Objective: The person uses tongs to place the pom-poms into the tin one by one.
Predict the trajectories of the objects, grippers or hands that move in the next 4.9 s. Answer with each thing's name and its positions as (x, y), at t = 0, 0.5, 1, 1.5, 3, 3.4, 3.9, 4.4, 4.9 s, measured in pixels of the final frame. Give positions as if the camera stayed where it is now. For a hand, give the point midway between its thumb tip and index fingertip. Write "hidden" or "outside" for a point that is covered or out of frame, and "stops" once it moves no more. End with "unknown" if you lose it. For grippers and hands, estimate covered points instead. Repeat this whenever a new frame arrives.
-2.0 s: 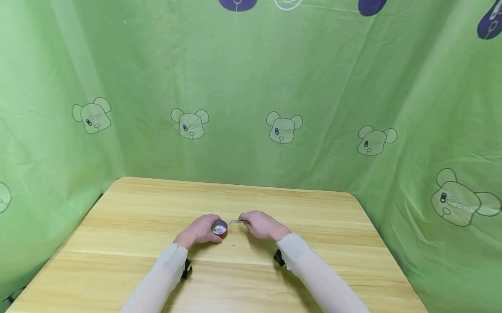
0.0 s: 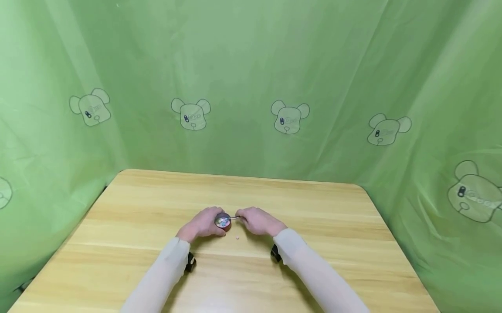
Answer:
small metal tongs: (235, 218) (235, 217) (235, 216) (236, 217) (250, 231) (249, 233) stops
right hand: (249, 218) (248, 217) (249, 215) (249, 216) (263, 231) (262, 233) stops

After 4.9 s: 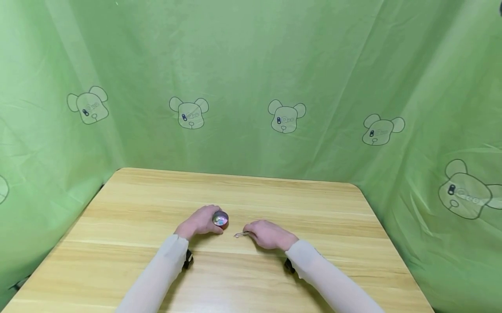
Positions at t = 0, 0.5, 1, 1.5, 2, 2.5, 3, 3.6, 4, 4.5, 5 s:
small metal tongs: (245, 233) (247, 233) (246, 233) (248, 229) (247, 223) (244, 220) (242, 217) (237, 214) (235, 214) (234, 213) (231, 214)
pink pom-pom: (236, 236) (237, 236) (237, 236) (239, 232) (237, 225) (234, 221) (231, 218) (227, 216) (225, 216) stops
right hand: (258, 232) (260, 232) (259, 233) (261, 229) (259, 223) (257, 218) (255, 216) (251, 213) (248, 212) stops

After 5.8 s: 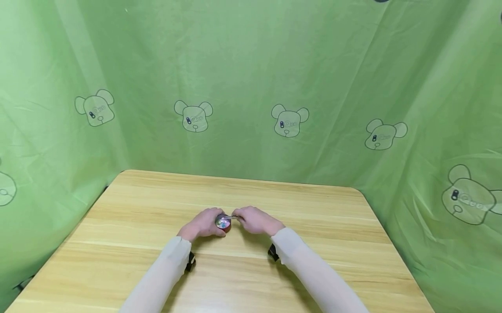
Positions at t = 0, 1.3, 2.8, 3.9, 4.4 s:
small metal tongs: (234, 217) (252, 218) (274, 222) (275, 224) hidden
right hand: (246, 217) (264, 219) (286, 222) (289, 227) unknown

